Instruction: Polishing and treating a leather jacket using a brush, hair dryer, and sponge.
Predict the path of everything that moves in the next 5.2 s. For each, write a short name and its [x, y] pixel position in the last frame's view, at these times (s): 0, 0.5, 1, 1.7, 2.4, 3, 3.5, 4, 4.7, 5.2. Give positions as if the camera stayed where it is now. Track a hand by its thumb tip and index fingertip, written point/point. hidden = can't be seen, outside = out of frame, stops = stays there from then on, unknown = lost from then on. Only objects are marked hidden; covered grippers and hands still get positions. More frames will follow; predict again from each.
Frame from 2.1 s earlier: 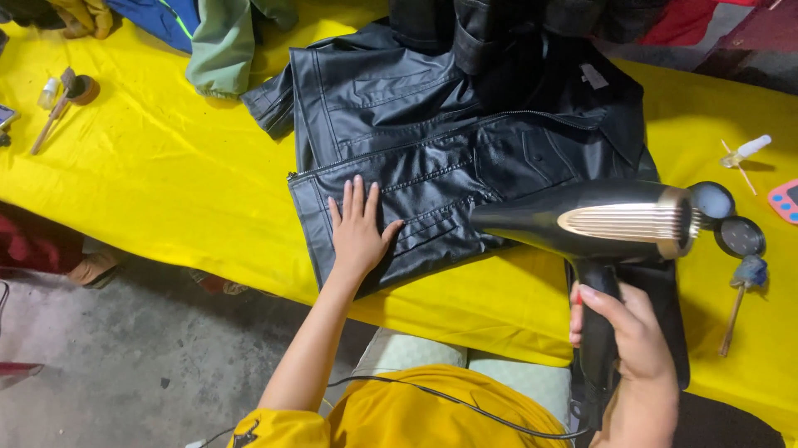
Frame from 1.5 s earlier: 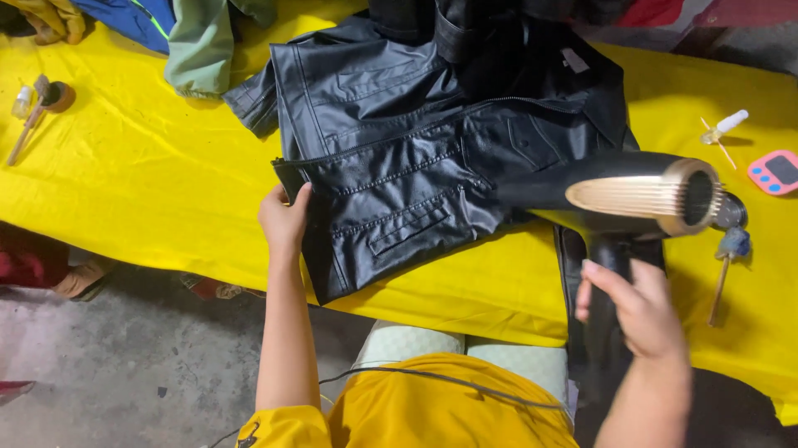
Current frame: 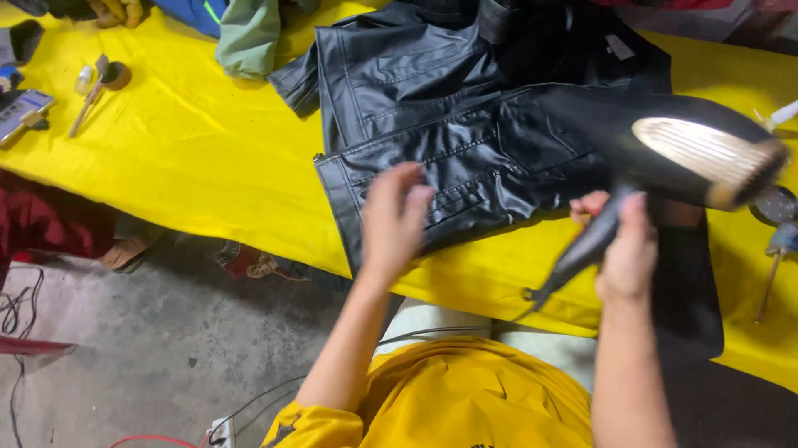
black and gold hair dryer: [655, 152] [484, 145] [190, 119] [208, 116] stops
small brown sponge: [681, 214] [681, 214] [681, 214] [692, 227] [565, 115] [580, 109] [602, 142] [787, 165] [742, 183] [623, 172]
black leather jacket: [489, 118] [489, 118] [489, 118] [489, 118] [496, 109] [496, 104] [498, 114] [502, 114] [491, 116] [493, 107]
left hand: [423, 192]/[411, 168] [469, 189]/[442, 159] [203, 148]/[193, 165] [269, 158]/[237, 162] [347, 172]/[318, 165] [352, 162]/[328, 155] [342, 180]/[319, 169] [350, 184]/[333, 190] [346, 184]/[329, 190] [348, 170]/[345, 170]
right hand: [638, 196]/[594, 210] [483, 197]/[469, 190] [688, 215]/[699, 200] [681, 222]/[717, 224] [565, 113]/[580, 109] [581, 105]/[595, 103] [605, 138]/[613, 133] [770, 171]/outside [734, 182]/[749, 178] unknown

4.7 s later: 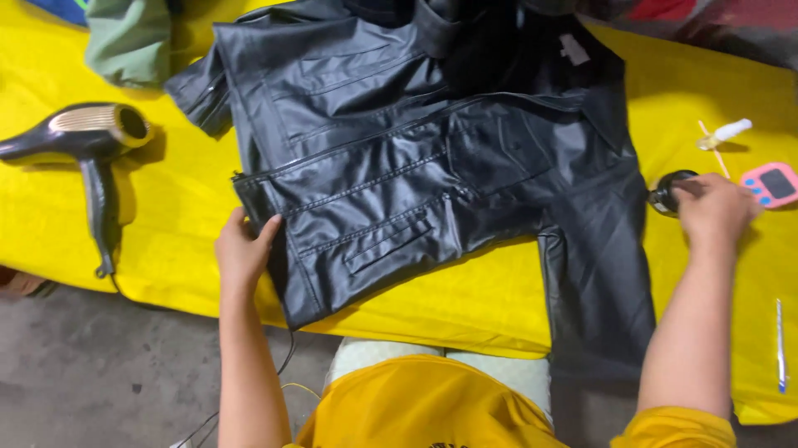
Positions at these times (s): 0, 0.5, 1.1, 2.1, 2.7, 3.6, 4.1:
small brown sponge: [685, 190] [576, 188] [424, 184] [405, 183] [429, 177] [442, 177] [441, 187]
left hand: [278, 219]/[260, 225] [276, 215]/[274, 208] [285, 216]/[282, 208] [267, 211]/[275, 204] [335, 152]/[319, 139] [348, 159]/[337, 162] [346, 157]/[337, 162]

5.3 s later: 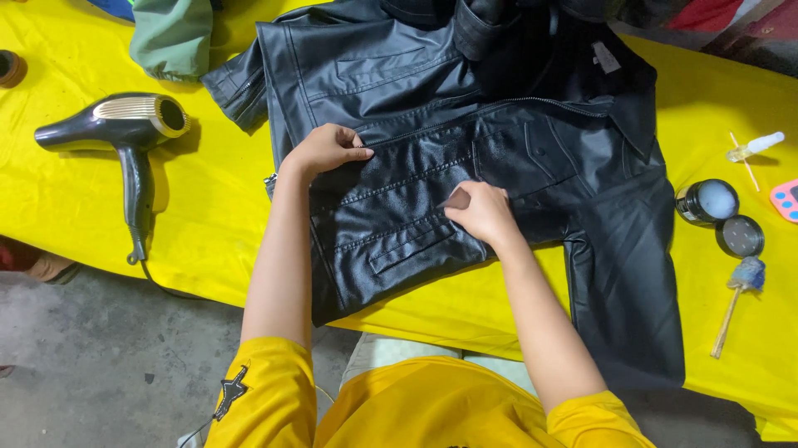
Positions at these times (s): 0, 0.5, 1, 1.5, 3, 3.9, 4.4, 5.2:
small brown sponge: [458, 199] [449, 196] [497, 177] [477, 165] [454, 201] [376, 216] [405, 194] [359, 210]
left hand: [371, 154]/[361, 158] [371, 154]/[362, 159] [413, 141]/[400, 137] [425, 132]/[420, 134] [260, 220]/[247, 226] [288, 221]/[282, 223] [294, 216]/[295, 218] [290, 217]/[293, 212]
right hand: [446, 207]/[456, 199] [444, 203]/[453, 192] [482, 186]/[494, 170] [469, 182]/[467, 168] [444, 211]/[454, 202] [375, 227]/[376, 210] [403, 201]/[410, 189] [440, 188]/[452, 171]

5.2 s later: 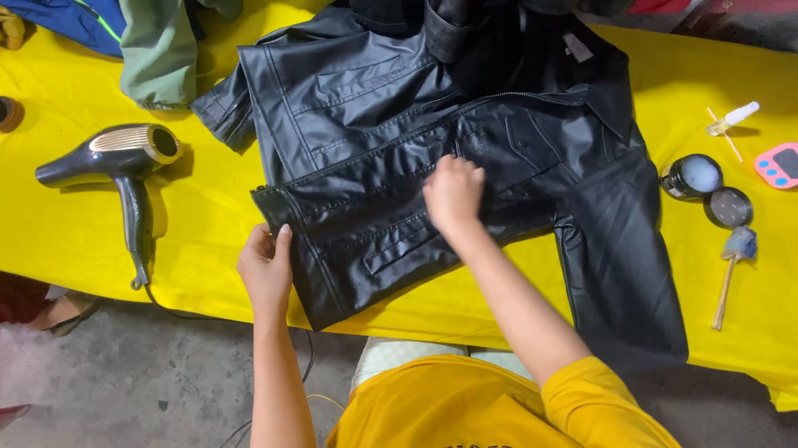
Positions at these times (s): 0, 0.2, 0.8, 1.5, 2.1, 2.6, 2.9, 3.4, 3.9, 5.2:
small brown sponge: [352, 216] [341, 221] [409, 195] [488, 166] [573, 219] [660, 221] [725, 170] [701, 172] [597, 178] [553, 185]
left hand: [284, 228]/[286, 222] [289, 232]/[288, 226] [283, 231]/[280, 221] [280, 227]/[277, 222] [391, 203]/[384, 173] [521, 262]/[522, 220] [524, 261]/[525, 218] [522, 260]/[525, 217] [531, 259]/[541, 217] [402, 160]/[385, 144]
right hand: [429, 188]/[438, 170] [341, 229]/[345, 218] [445, 182]/[457, 161] [483, 172]/[489, 165] [563, 221]/[573, 210] [641, 215]/[659, 207] [708, 182]/[722, 167] [689, 172]/[694, 167] [586, 182]/[594, 164] [544, 193]/[548, 180]

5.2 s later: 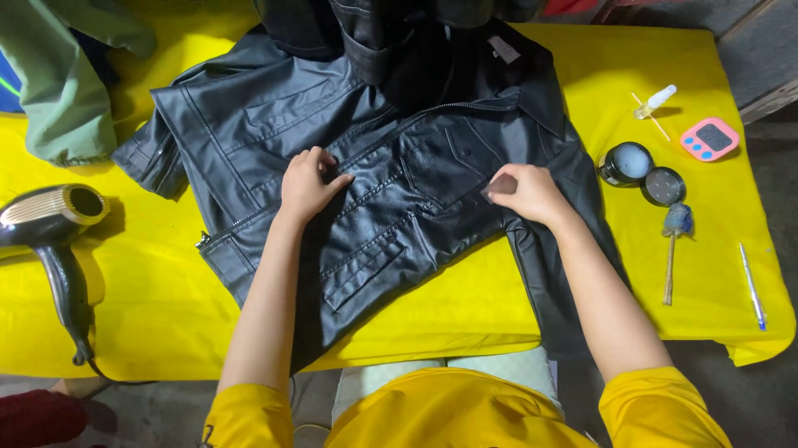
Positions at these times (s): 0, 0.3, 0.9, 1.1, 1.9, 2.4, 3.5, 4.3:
small brown sponge: [501, 187] [506, 178] [512, 170] [499, 181] [511, 186] [501, 197] [510, 174] [507, 165]
left hand: [350, 181]/[330, 168] [344, 175]/[332, 172] [337, 174]/[333, 171] stops
right hand: [494, 196]/[496, 182] [494, 188]/[501, 178] [495, 183]/[502, 174] [486, 191]/[492, 182] [503, 198]/[506, 188] [492, 209]/[495, 197] [495, 187]/[502, 176] [499, 177]/[506, 169]

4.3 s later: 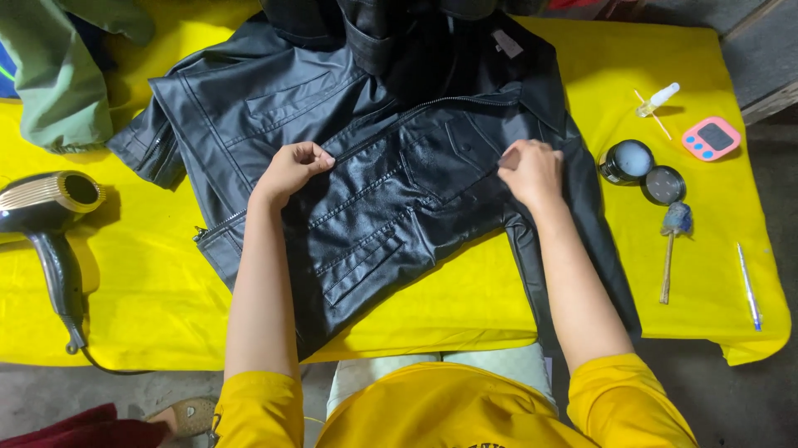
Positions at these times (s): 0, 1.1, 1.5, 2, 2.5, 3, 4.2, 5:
small brown sponge: [509, 159] [630, 153] [632, 153] [574, 146] [473, 177] [464, 175] [461, 188] [468, 183]
right hand: [501, 171]/[507, 164] [625, 157]/[634, 151] [629, 154]/[635, 152] [562, 153]/[572, 141] [471, 183]/[469, 171] [461, 185]/[459, 169] [452, 201]/[448, 185] [461, 194]/[459, 179]

